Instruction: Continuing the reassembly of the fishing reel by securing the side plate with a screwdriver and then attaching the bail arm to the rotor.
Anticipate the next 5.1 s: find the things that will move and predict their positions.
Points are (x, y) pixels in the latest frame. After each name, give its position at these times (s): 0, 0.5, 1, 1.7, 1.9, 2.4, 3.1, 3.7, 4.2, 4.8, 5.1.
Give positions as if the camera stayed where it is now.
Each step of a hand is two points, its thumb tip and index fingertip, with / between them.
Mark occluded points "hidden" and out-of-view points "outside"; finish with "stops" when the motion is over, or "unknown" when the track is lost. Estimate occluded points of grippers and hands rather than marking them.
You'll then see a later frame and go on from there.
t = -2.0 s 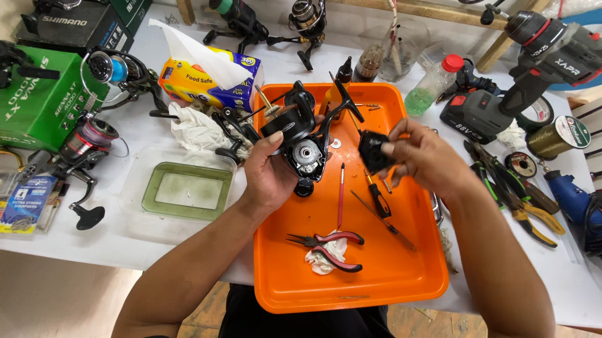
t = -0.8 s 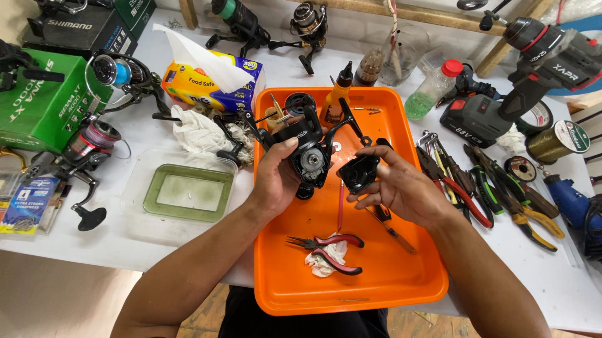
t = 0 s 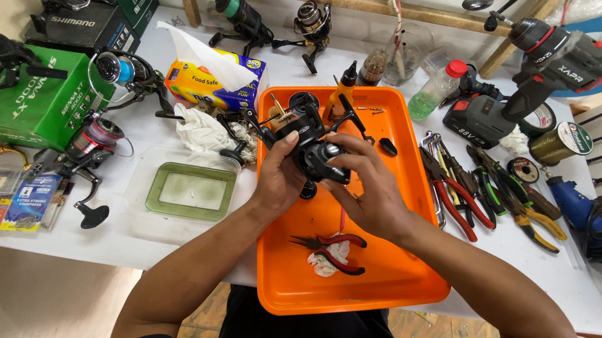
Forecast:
black spinning reel body: (306, 139) (303, 139) (306, 140) (324, 145) (326, 146) (323, 149) (342, 147) (328, 137) stops
black reel side plate: (325, 161) (319, 161) (323, 159) (339, 165) (339, 164) (335, 172) (347, 173) (330, 159) stops
left hand: (299, 138)/(310, 128) (315, 153)/(319, 124) (317, 158)/(319, 125) (333, 170)/(326, 133) (334, 164)/(324, 139) (340, 169)/(327, 136) (351, 168)/(350, 161) (337, 164)/(334, 162) (336, 162)/(332, 158) (337, 161)/(334, 146) (335, 160)/(331, 149)
right hand: (324, 186)/(331, 162) (311, 186)/(322, 169) (334, 174)/(349, 166) (338, 178)/(332, 186) (340, 181)/(333, 186) (406, 140)/(376, 155) (402, 142)/(377, 156) (398, 162)/(399, 145) (409, 235)/(367, 251) (408, 179)/(363, 195) (411, 169)/(369, 178)

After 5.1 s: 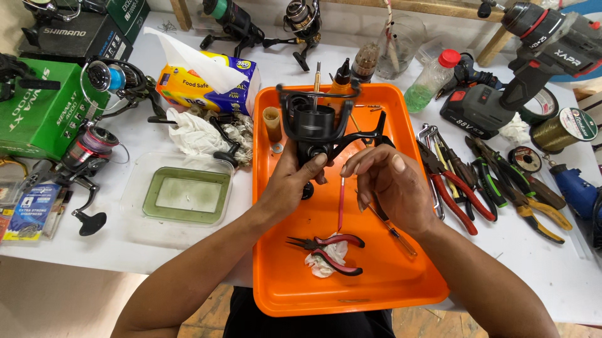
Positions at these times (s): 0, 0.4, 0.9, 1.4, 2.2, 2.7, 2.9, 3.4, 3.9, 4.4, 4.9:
black spinning reel body: (315, 133) (317, 133) (316, 134) (316, 134) (319, 143) (279, 113) (273, 110) (267, 105) (240, 102) (249, 101) (288, 122)
black reel side plate: (317, 155) (319, 156) (319, 156) (318, 156) (322, 165) (291, 136) (287, 133) (281, 128) (255, 124) (262, 126) (299, 145)
left hand: (324, 159)/(319, 148) (324, 159)/(322, 143) (325, 159)/(322, 142) (323, 160)/(321, 143) (331, 164)/(333, 156) (292, 133)/(296, 132) (286, 130)/(290, 128) (281, 125)/(282, 127) (255, 116)/(258, 111) (265, 118)/(265, 112) (302, 146)/(303, 141)
right hand: (397, 166)/(356, 176) (398, 162)/(360, 172) (397, 156)/(363, 163) (408, 150)/(410, 137) (384, 134)/(357, 144) (407, 114)/(388, 118) (390, 128)/(389, 125) (340, 175)/(335, 165) (279, 191)/(276, 182) (285, 184)/(288, 182) (341, 168)/(341, 158)

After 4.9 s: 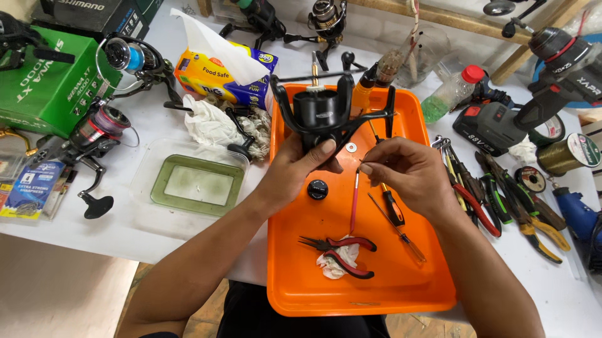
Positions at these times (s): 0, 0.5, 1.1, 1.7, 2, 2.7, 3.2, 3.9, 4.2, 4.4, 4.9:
black spinning reel body: (318, 121) (342, 139) (344, 140) (343, 141) (345, 143) (342, 142) (304, 108) (284, 95) (286, 94) (285, 96) (304, 114)
black reel side plate: (326, 146) (345, 164) (346, 167) (346, 167) (348, 168) (348, 166) (316, 131) (299, 118) (299, 119) (299, 120) (316, 138)
left hand: (331, 147)/(331, 142) (351, 169)/(350, 154) (357, 172)/(354, 159) (358, 173)/(355, 160) (357, 176)/(356, 161) (354, 170)/(355, 156) (316, 129)/(318, 128) (296, 116)/(298, 111) (297, 116)/(300, 112) (295, 115)/(300, 113) (314, 131)/(317, 128)
right hand: (366, 172)/(366, 162) (367, 165)/(369, 156) (365, 162)/(366, 156) (369, 159)/(371, 157) (368, 162)/(371, 158) (369, 158)/(382, 158) (341, 186)/(342, 183) (287, 179)/(301, 181) (291, 183)/(301, 182) (311, 180)/(313, 174) (324, 159)/(324, 164)

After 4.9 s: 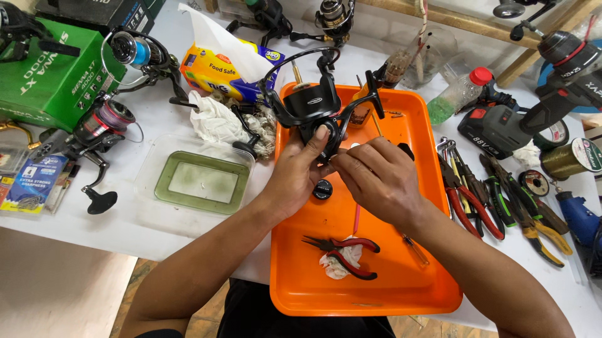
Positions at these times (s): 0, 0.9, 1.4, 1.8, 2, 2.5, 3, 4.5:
black spinning reel body: (313, 113) (315, 114) (281, 92) (286, 92) (293, 95) (333, 122) (337, 132) (334, 125)
black reel side plate: (325, 137) (326, 138) (297, 118) (301, 118) (307, 122) (341, 147) hidden hidden
left hand: (323, 131)/(325, 127) (324, 132)/(327, 136) (291, 110)/(298, 112) (295, 113)/(300, 111) (307, 119)/(305, 115) (346, 148)/(341, 149) (359, 167)/(351, 168) (345, 180)/(348, 177)
right hand: (333, 159)/(334, 163) (343, 169)/(339, 160) (312, 182)/(310, 176) (292, 174)/(310, 173) (317, 180)/(323, 179) (366, 168)/(361, 162) (348, 147)/(351, 150) (330, 156)/(301, 128)

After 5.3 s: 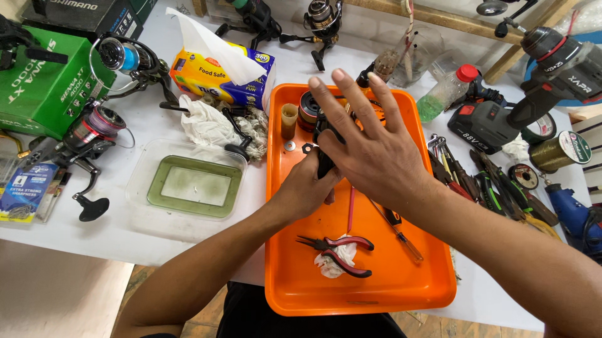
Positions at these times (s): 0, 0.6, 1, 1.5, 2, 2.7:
left hand: (343, 171)/(335, 174) (337, 164)/(333, 156) (336, 159)/(330, 145) (339, 155)/(335, 156) (340, 154)/(337, 155) (342, 154)/(331, 145)
right hand: (326, 133)/(337, 143) (329, 148)/(358, 104) (325, 151)/(396, 89) (325, 147)/(376, 102) (330, 153)/(383, 104) (362, 136)/(390, 89)

